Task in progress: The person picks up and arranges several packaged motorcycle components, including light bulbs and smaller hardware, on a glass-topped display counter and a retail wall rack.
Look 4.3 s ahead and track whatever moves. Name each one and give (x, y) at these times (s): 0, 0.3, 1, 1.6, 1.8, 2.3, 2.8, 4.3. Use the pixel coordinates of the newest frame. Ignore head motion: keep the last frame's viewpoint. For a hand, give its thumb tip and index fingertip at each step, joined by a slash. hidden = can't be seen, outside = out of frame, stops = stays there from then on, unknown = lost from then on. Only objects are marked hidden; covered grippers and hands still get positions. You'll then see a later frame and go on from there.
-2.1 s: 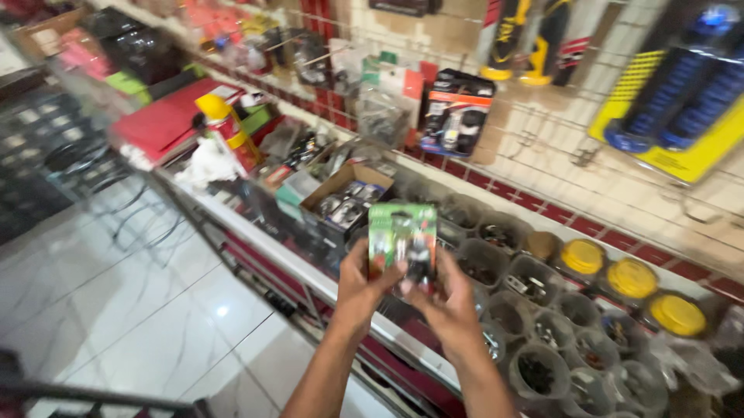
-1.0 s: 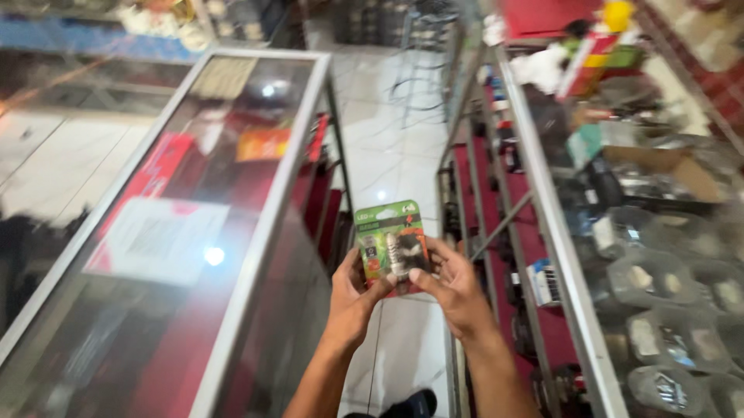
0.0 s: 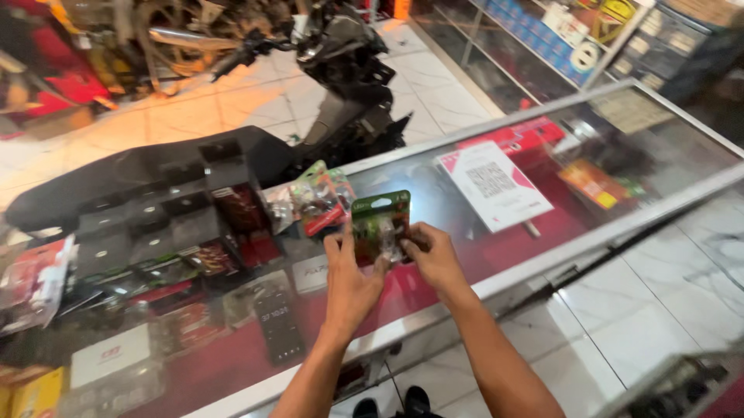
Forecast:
green LED bulb blister pack: (380, 228) (346, 186) (323, 194) (329, 203) stops
left hand: (385, 261)/(350, 217) (346, 212)/(312, 181) (315, 197)/(294, 183) (319, 202)/(287, 185) (318, 200)/(288, 184) (320, 199)/(291, 184) (320, 199)/(291, 183) (392, 240)/(374, 211)
right hand: (401, 241)/(398, 237) (371, 199)/(364, 199) (347, 206)/(340, 202) (352, 208)/(346, 204) (352, 205)/(346, 200) (350, 205)/(344, 198) (352, 199)/(346, 191) (400, 241)/(407, 213)

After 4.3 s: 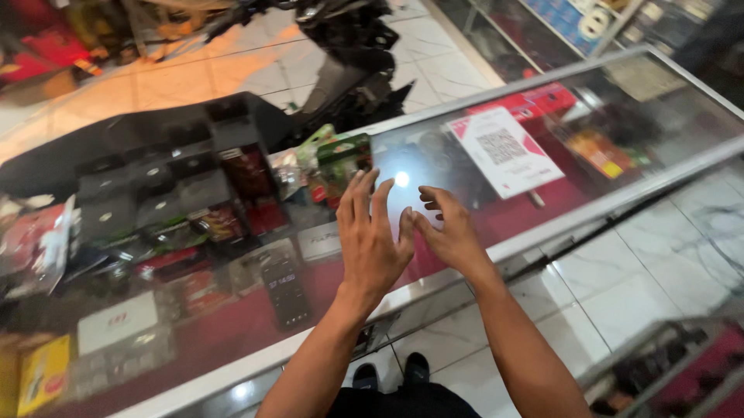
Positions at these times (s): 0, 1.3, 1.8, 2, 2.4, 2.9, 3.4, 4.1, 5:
left hand: (407, 212)/(390, 181) outside outside outside unknown
right hand: (412, 215)/(420, 185) outside outside outside unknown

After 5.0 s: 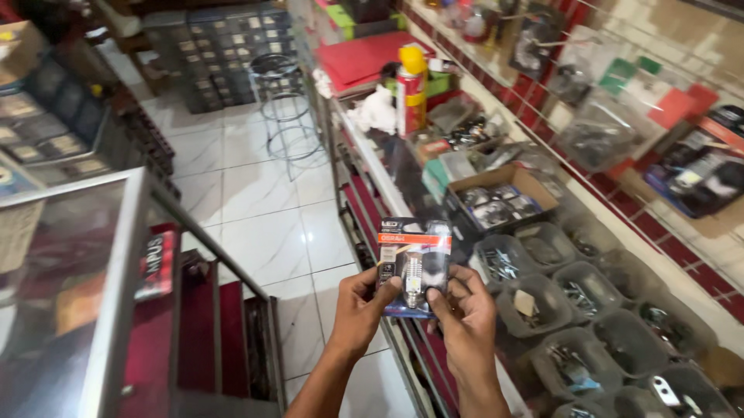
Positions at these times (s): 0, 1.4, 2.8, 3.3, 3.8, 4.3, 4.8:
black and orange Osram bulb pack: (414, 267) outside outside outside outside outside outside
left hand: (398, 281)/(407, 275) outside outside outside outside outside outside/(107, 414)
right hand: (431, 290)/(441, 271) outside outside outside outside outside (154, 413)/(141, 393)

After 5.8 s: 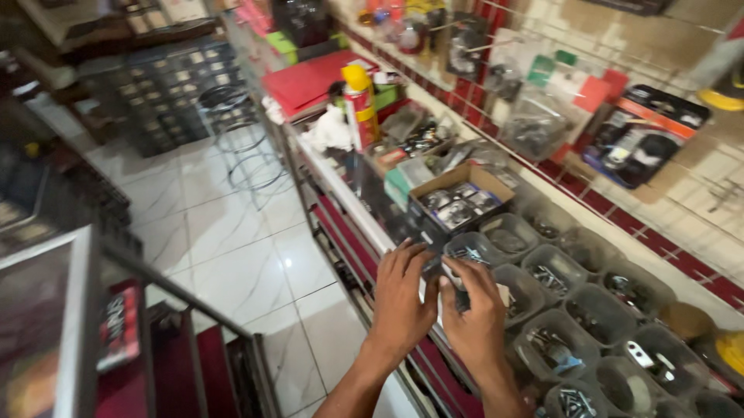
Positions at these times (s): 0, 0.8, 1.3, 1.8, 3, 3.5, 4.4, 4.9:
black and orange Osram bulb pack: (643, 137) (625, 123) (632, 128) (623, 149) (580, 175) (459, 224) (179, 343) outside
left hand: (432, 281)/(431, 255) (624, 135)/(636, 117) (639, 135)/(636, 126) (652, 131)/(639, 96) (567, 187)/(573, 171) (448, 233)/(453, 233) (193, 360)/(200, 354) outside
right hand: (445, 282)/(447, 258) (625, 181)/(663, 153) (642, 179)/(641, 171) (639, 194)/(638, 189) (606, 215)/(604, 206) (482, 247)/(484, 241) (221, 339)/(221, 332) outside

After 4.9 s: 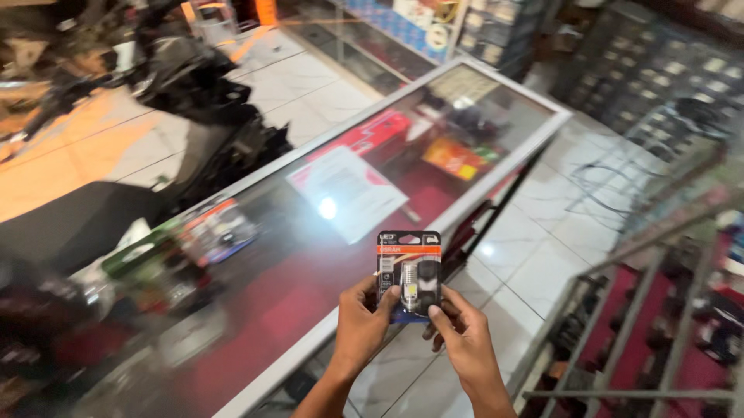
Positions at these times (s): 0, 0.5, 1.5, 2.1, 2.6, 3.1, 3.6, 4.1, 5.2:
black and orange Osram bulb pack: (408, 276) (271, 255) (204, 215) (206, 215) (200, 219) (221, 219) hidden hidden hidden
left hand: (398, 287)/(401, 281) (286, 297)/(249, 266) (264, 246)/(210, 230) (263, 247)/(214, 226) (277, 246)/(228, 221) (424, 285)/(409, 239) (597, 349)/(611, 308) outside outside
right hand: (430, 308)/(427, 285) (313, 270)/(310, 256) (232, 215)/(228, 218) (232, 207)/(235, 216) (263, 221)/(272, 205) (437, 271)/(449, 251) (614, 351)/(645, 339) outside outside

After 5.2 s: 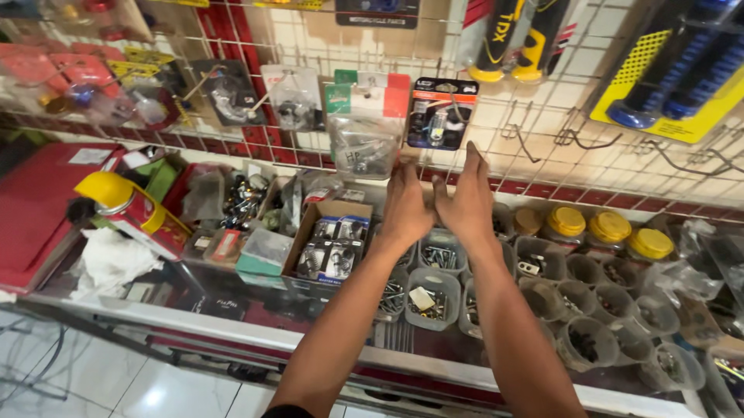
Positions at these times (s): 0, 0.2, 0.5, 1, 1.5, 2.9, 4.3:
black and orange Osram bulb pack: (439, 115) (439, 115) (439, 115) (439, 115) (444, 128) (365, 308) hidden
left hand: (439, 197)/(413, 156) (444, 193)/(414, 152) (446, 185)/(418, 151) (440, 187)/(421, 152) (443, 185)/(427, 158) (349, 325)/(353, 322) unknown
right hand: (438, 178)/(475, 141) (438, 171)/(473, 137) (444, 169)/(468, 144) (445, 166)/(467, 149) (450, 158)/(469, 153) (385, 319)/(378, 320) outside

